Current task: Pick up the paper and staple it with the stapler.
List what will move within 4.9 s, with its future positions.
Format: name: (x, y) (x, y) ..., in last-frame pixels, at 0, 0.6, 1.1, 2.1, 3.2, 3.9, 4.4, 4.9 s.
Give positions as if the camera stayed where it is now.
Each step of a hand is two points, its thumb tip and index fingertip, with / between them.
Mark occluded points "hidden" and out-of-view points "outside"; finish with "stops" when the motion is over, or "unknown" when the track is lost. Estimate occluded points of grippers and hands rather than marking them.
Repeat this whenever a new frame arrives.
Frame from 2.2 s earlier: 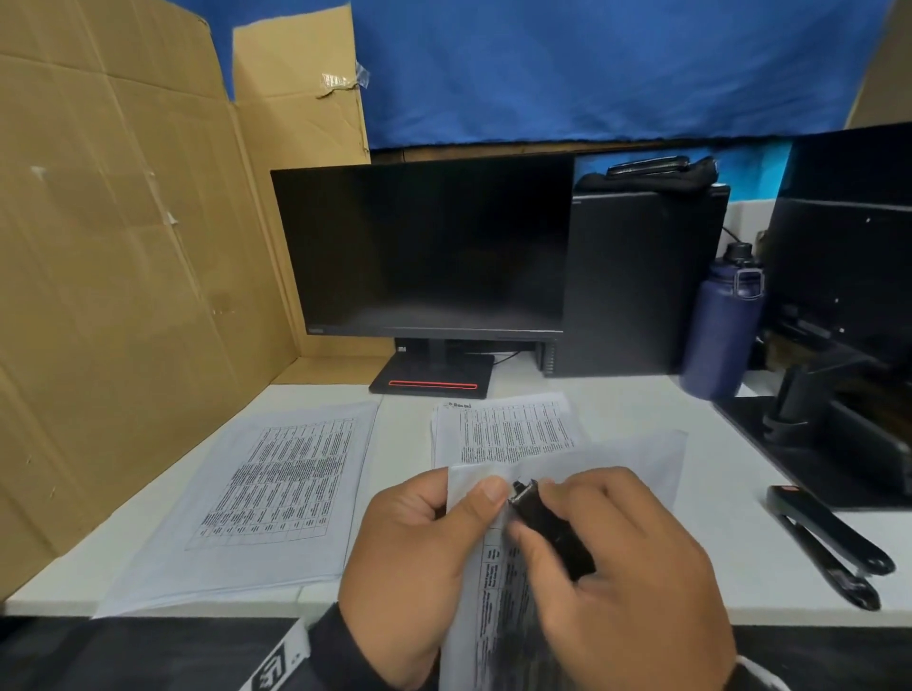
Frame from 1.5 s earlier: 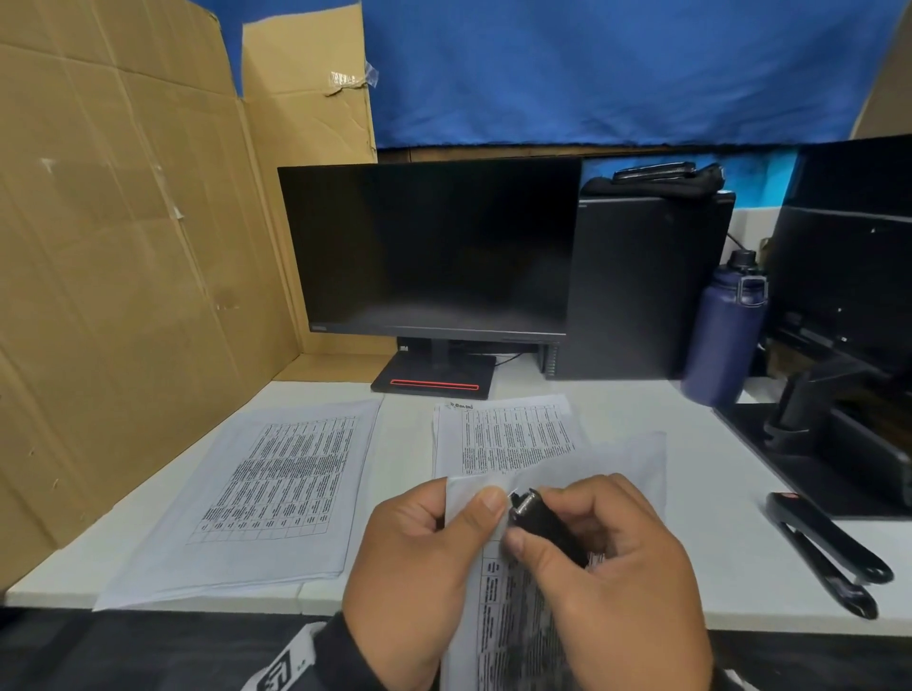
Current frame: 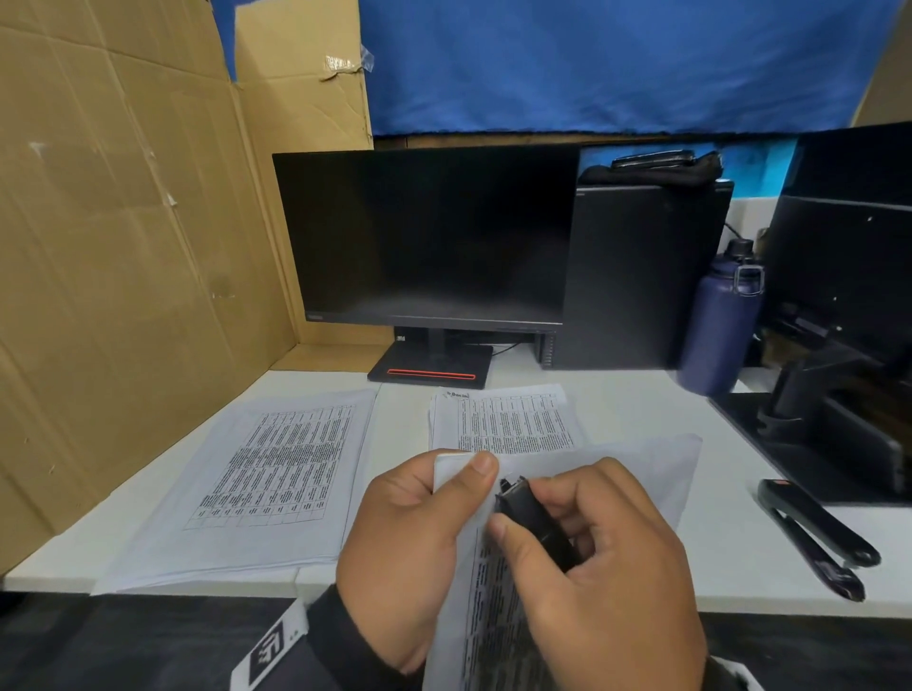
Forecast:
printed paper set: (520, 606) (513, 608) (511, 605) (530, 614) (519, 596) (513, 615) (510, 624) (507, 643)
small black stapler: (536, 521) (539, 528) (522, 519) (515, 515) (732, 530) stops
left hand: (494, 464)/(512, 478) (497, 478)/(511, 490) (495, 487)/(512, 501) (488, 488)/(498, 494) (501, 477)/(511, 490) (524, 519)/(525, 529) (532, 515)/(526, 523) (518, 507)/(517, 521)
right hand: (487, 541)/(522, 515) (498, 544)/(513, 520) (483, 528)/(523, 508) (501, 518)/(509, 493) (537, 492)/(552, 534) (527, 555)/(535, 554) (536, 542)/(538, 559) (516, 545)/(531, 542)

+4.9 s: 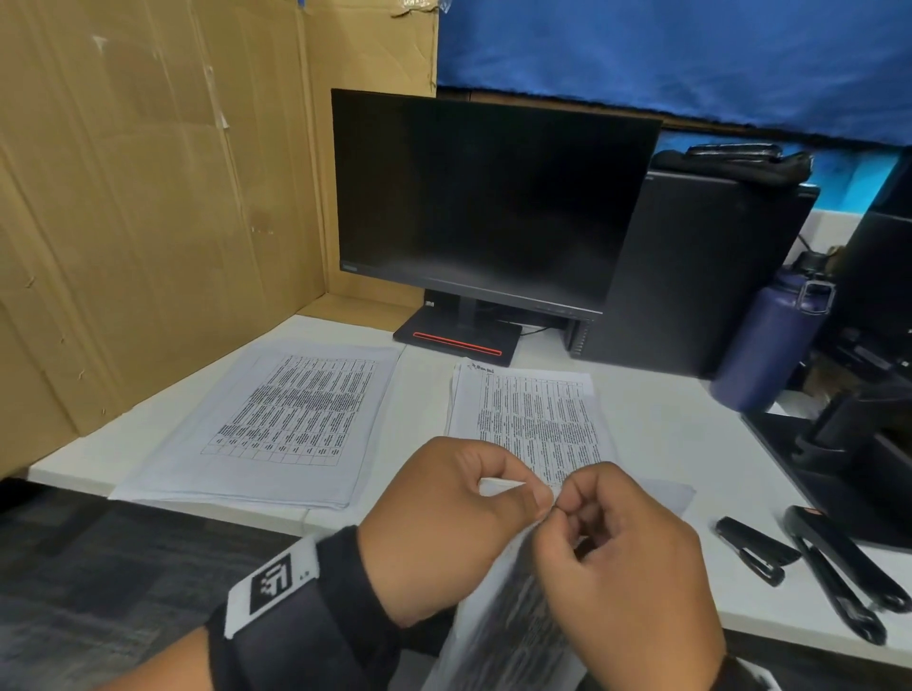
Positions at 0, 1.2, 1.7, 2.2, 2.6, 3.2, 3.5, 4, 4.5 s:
printed paper set: (520, 620) (484, 463) (495, 423) (492, 453) (482, 462) (586, 322) (559, 352) (555, 354) (528, 365)
left hand: (549, 487)/(547, 500) (399, 309)/(407, 323) (373, 254)/(372, 258) (386, 266)/(388, 266) (376, 284)/(384, 286) (457, 285)/(495, 283) (488, 379)/(479, 341) (473, 432)/(463, 394) (457, 433)/(459, 388)
right hand: (540, 524)/(559, 524) (529, 590)/(528, 586) (497, 678)/(476, 689) outside (601, 502)/(671, 382) (688, 314)/(670, 308) (627, 358)/(637, 340) (666, 346)/(652, 332) (607, 338)/(615, 306)

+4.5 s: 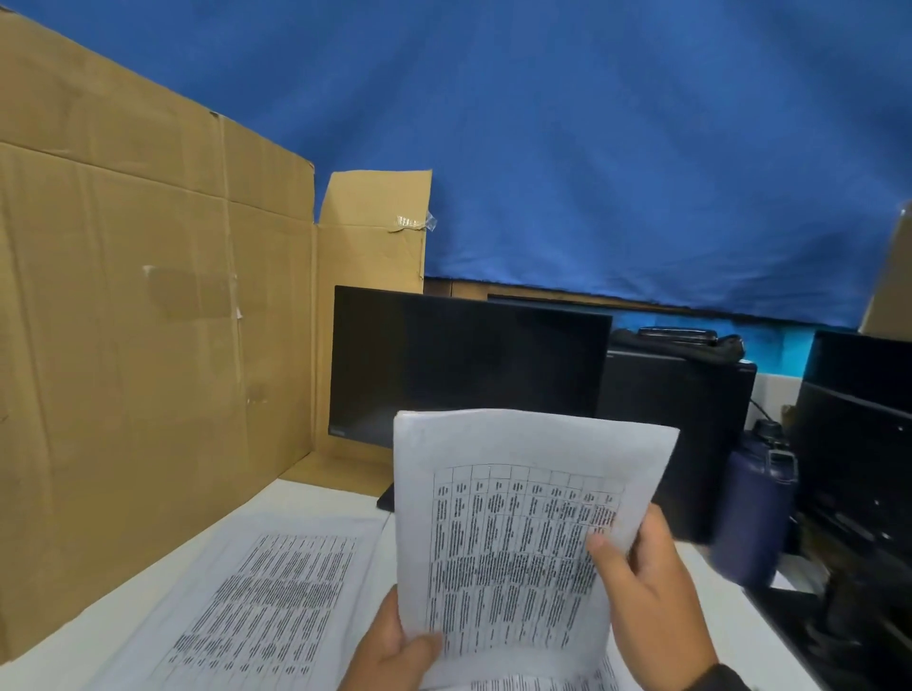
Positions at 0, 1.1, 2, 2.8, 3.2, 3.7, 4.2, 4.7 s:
printed paper set: (516, 563) (512, 471) (523, 549) (532, 553) (534, 559) stops
left hand: (444, 646)/(446, 584) (414, 532)/(380, 461) (427, 559)/(436, 518) (444, 489)/(467, 482) (469, 531)/(478, 513) (467, 534)/(471, 521) (471, 534)/(470, 519) (453, 555)/(466, 544)
right hand: (590, 536)/(593, 506) (605, 486)/(601, 494) (621, 529)/(630, 490) (627, 465)/(614, 443) (610, 495)/(604, 465) (631, 493)/(606, 472) (637, 486)/(616, 473) (640, 497)/(629, 485)

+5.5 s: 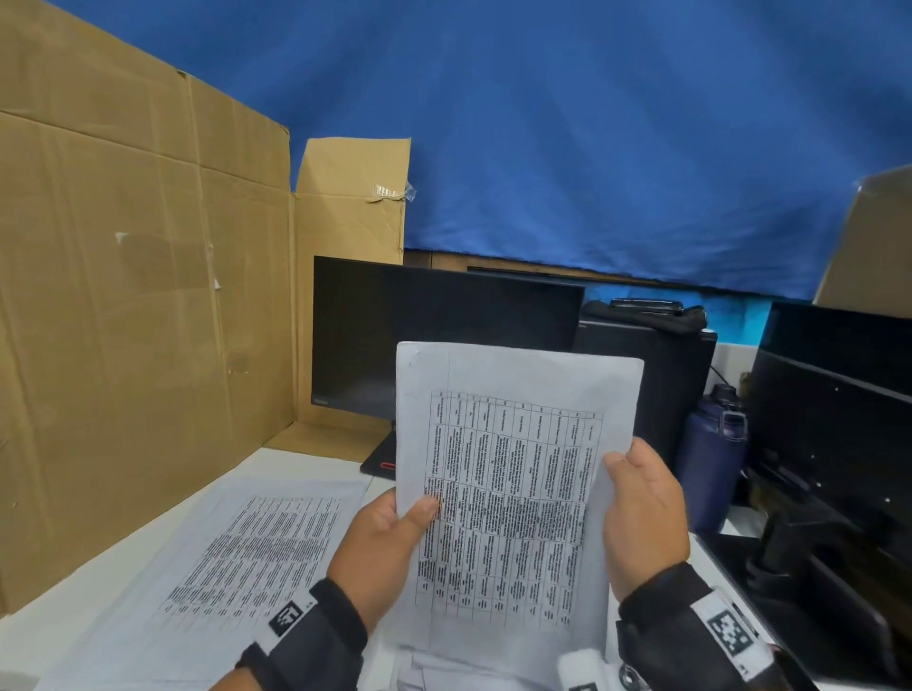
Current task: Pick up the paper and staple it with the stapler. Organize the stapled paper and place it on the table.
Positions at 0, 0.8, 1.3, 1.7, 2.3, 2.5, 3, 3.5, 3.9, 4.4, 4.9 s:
printed paper set: (506, 510) (459, 627) outside outside outside outside (489, 590) (503, 588) stops
printed paper set: (245, 558) (245, 558) (245, 558) (245, 558) (245, 558) (245, 558) (245, 558) (245, 558) (263, 559) (226, 569) (219, 529)
large black stapler: hidden (814, 689) (885, 621) (902, 681) outside (876, 676) outside (812, 685) (801, 690) outside outside
left hand: (428, 492)/(445, 493) (385, 572)/(377, 619) (457, 630)/(452, 662) (501, 665)/outside outside outside (437, 545)/(419, 555) (425, 556)/(424, 553) (255, 551)/(215, 562) (156, 541)/(151, 544) (171, 466)/(168, 484)
right hand: (609, 458)/(579, 445) (764, 646)/(806, 645) (771, 530)/(775, 530) (767, 525)/(697, 540) (781, 545)/(707, 574) (742, 531)/(713, 561) (769, 646)/outside (767, 652)/(787, 688) (711, 610)/(727, 594) (624, 654)/(629, 614) (618, 643)/(621, 605)

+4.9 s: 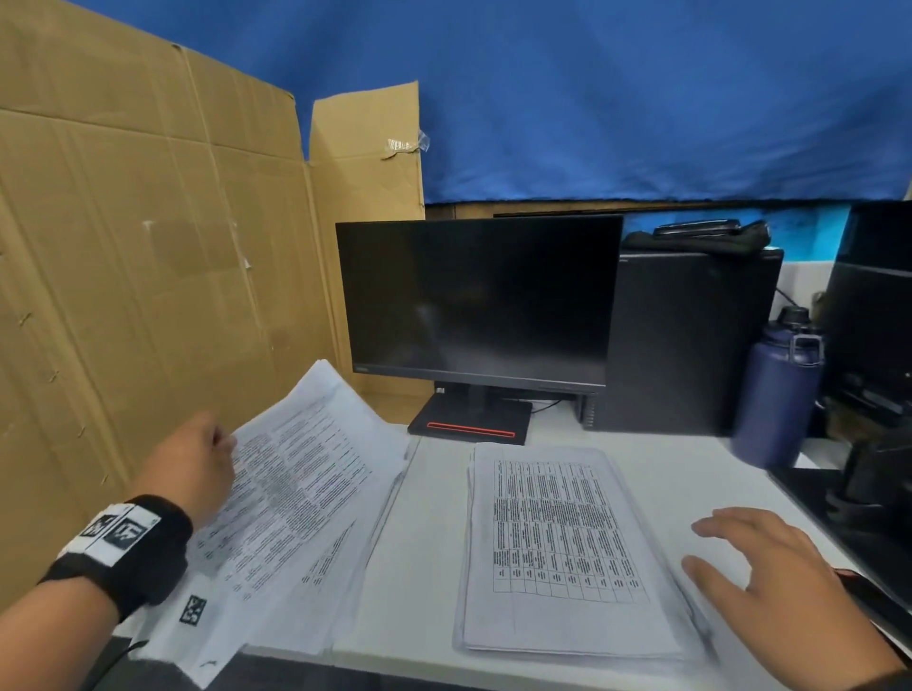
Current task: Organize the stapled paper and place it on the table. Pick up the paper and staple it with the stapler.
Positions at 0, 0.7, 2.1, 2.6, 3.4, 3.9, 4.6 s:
printed paper set: (278, 492) (419, 416) (564, 515) (558, 613) (556, 651) outside outside
small black stapler: (841, 643) (841, 643) (841, 643) (841, 643) (754, 555) (615, 585) (612, 597)
left hand: (228, 437)/(227, 454) (346, 434)/(346, 416) (439, 394)/(464, 381) (450, 435)/(468, 429) (490, 495)/(504, 498) (536, 513)/(566, 528) (556, 523)/(577, 553)
right hand: (684, 580)/(685, 543) (563, 444)/(542, 425) (666, 483)/(647, 456) (658, 561)/(634, 543) (756, 555)/(733, 532) (571, 585)/(593, 551) (573, 601)/(592, 571)

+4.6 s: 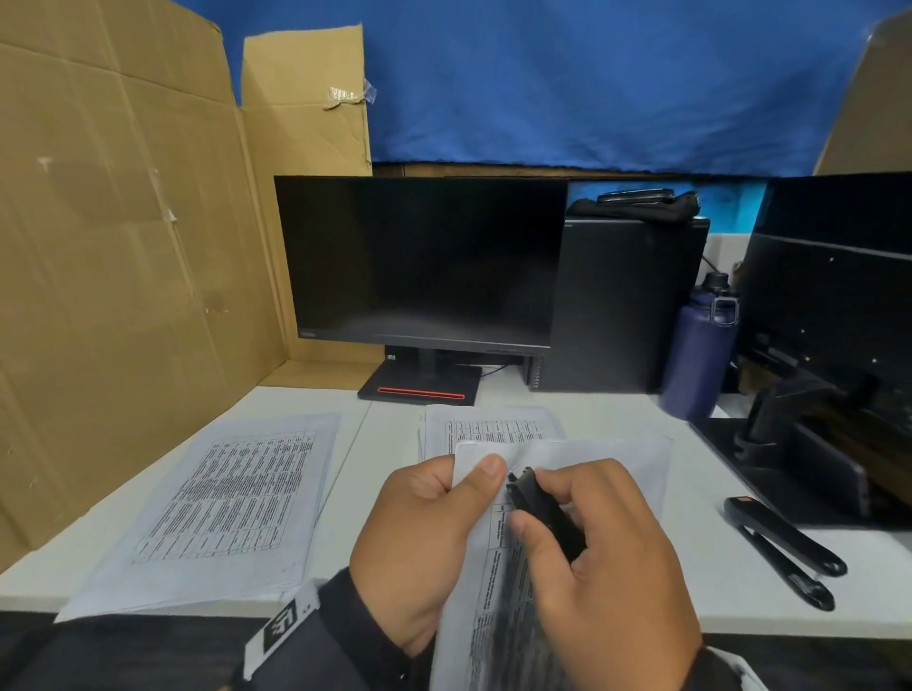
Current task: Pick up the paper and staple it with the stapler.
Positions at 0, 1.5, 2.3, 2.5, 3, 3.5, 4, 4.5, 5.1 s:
printed paper set: (520, 606) (517, 612) (541, 611) (523, 599) (525, 594) (527, 621) (529, 627) (540, 628) (529, 631)
small black stapler: (544, 513) (518, 518) (529, 529) (591, 499) (651, 524) (711, 549) stops
left hand: (498, 460)/(517, 487) (493, 455)/(509, 474) (474, 469)/(496, 482) (444, 457)/(463, 472) (454, 458)/(473, 475) (532, 502)/(534, 533) (528, 496)/(538, 512) (534, 506)/(544, 537) (527, 500)/(536, 539)
right hand: (512, 527)/(530, 498) (505, 516)/(510, 480) (518, 515)/(515, 511) (582, 493)/(587, 484) (672, 482)/(674, 456) (536, 521)/(548, 540) (537, 515)/(541, 537) (546, 515)/(539, 542) (533, 516)/(539, 530)

